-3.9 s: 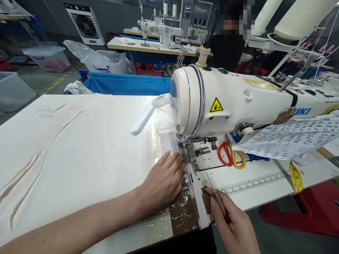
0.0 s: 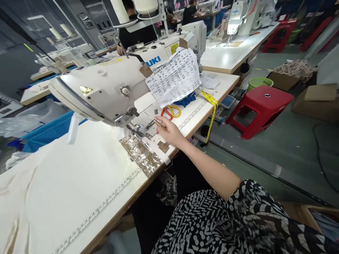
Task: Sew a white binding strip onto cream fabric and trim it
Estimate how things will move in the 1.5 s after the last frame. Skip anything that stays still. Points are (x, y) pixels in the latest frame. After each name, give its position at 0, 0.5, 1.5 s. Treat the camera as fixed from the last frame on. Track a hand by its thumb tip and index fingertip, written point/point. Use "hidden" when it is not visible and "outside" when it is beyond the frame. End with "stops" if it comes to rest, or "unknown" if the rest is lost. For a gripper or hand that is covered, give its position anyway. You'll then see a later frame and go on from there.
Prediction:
wooden-handled awl: (159, 123) (168, 140) (178, 191)
white binding strip: (160, 154) (160, 154) (171, 156)
right hand: (158, 128)/(152, 119) (167, 143)/(163, 146) (174, 198)/(174, 194)

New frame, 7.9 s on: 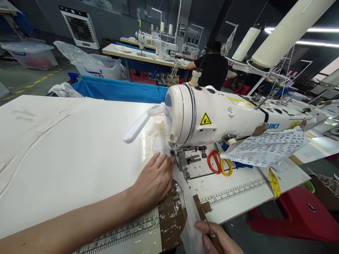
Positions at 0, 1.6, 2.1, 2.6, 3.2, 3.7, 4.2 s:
cream fabric piece: (183, 190) (175, 193) (179, 192) (169, 177) (173, 177) stops
left hand: (173, 174)/(174, 163) (171, 181)/(176, 165) (169, 165)/(172, 163) (171, 160)/(171, 162) (172, 159)/(172, 160) (171, 158)/(171, 160) (174, 154)/(169, 161)

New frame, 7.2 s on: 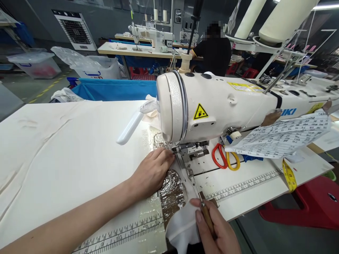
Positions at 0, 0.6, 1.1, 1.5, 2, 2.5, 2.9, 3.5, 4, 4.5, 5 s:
wooden-handled awl: (203, 206) (196, 195) (193, 188) (186, 195) (179, 205) (186, 176) (184, 174) stops
cream fabric piece: (184, 215) (180, 211) (178, 203) (171, 202) (171, 203) (173, 187) (172, 185) stops
left hand: (167, 163)/(176, 157) (169, 165)/(177, 159) (169, 166)/(176, 158) (170, 166)/(176, 159) (172, 156)/(173, 160) (171, 155)/(173, 159) (171, 155)/(173, 159) (172, 155)/(173, 158) (172, 155)/(172, 158) stops
right hand: (196, 211)/(190, 199) (191, 197)/(184, 188) (189, 190)/(182, 184) (185, 200)/(177, 187) (180, 211)/(174, 194) (190, 184)/(184, 173) (190, 182)/(183, 172) (191, 183)/(185, 172) (190, 184)/(184, 173) (189, 183)/(184, 171) (188, 182)/(185, 170)

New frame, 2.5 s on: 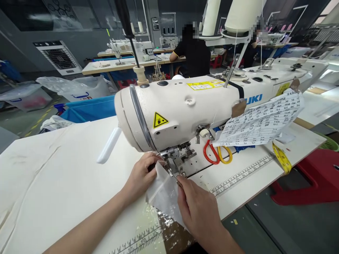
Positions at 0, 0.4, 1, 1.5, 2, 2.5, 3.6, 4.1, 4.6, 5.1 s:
wooden-handled awl: (177, 181) (175, 179) (175, 178) (175, 178) (176, 179) (175, 179) (175, 177) (177, 181) (195, 224) (193, 216)
cream fabric piece: (165, 194) (164, 192) (165, 191) (164, 192) (165, 192) (165, 191) (165, 191) (167, 195) (176, 216) (177, 217)
left hand: (161, 162)/(164, 166) (161, 162)/(164, 165) (162, 161)/(164, 164) (162, 162)/(163, 164) (161, 163)/(164, 161) (160, 163)/(162, 164) (160, 163)/(161, 165) (158, 169)/(170, 170) (163, 179)/(171, 168) (162, 183)/(169, 167)
right hand: (181, 187)/(176, 177) (181, 186)/(175, 176) (182, 187)/(176, 177) (182, 187)/(176, 177) (182, 186)/(176, 175) (181, 186)/(176, 174) (181, 185)/(176, 174) (186, 190)/(180, 178) (202, 229)/(190, 210) (198, 222)/(187, 205)

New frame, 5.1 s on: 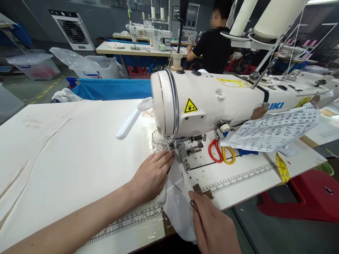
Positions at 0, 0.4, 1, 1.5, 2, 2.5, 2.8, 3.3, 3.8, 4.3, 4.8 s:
wooden-handled awl: (192, 203) (190, 196) (185, 189) (180, 181) (183, 185) (198, 194) (209, 193) (210, 194) (209, 191) (180, 191) (176, 182)
cream fabric piece: (178, 201) (179, 198) (179, 191) (173, 183) (169, 179) (174, 175) (165, 152) (160, 146) (158, 141) (158, 137) (157, 135)
left hand: (167, 169)/(175, 156) (171, 172)/(175, 155) (173, 179)/(179, 161) (170, 171)/(175, 156) (163, 161)/(171, 151) (172, 173)/(176, 157) (174, 175)/(177, 160) (173, 179)/(177, 161) (173, 176)/(176, 157) (170, 167)/(172, 158) (167, 166)/(172, 158)
right hand: (197, 209)/(188, 193) (195, 202)/(186, 188) (194, 194)/(183, 183) (187, 185)/(178, 176) (185, 190)/(177, 179) (198, 197)/(190, 186) (204, 194)/(197, 185) (203, 194)/(198, 186) (206, 190)/(207, 179) (177, 186)/(169, 177) (174, 179)/(169, 170)

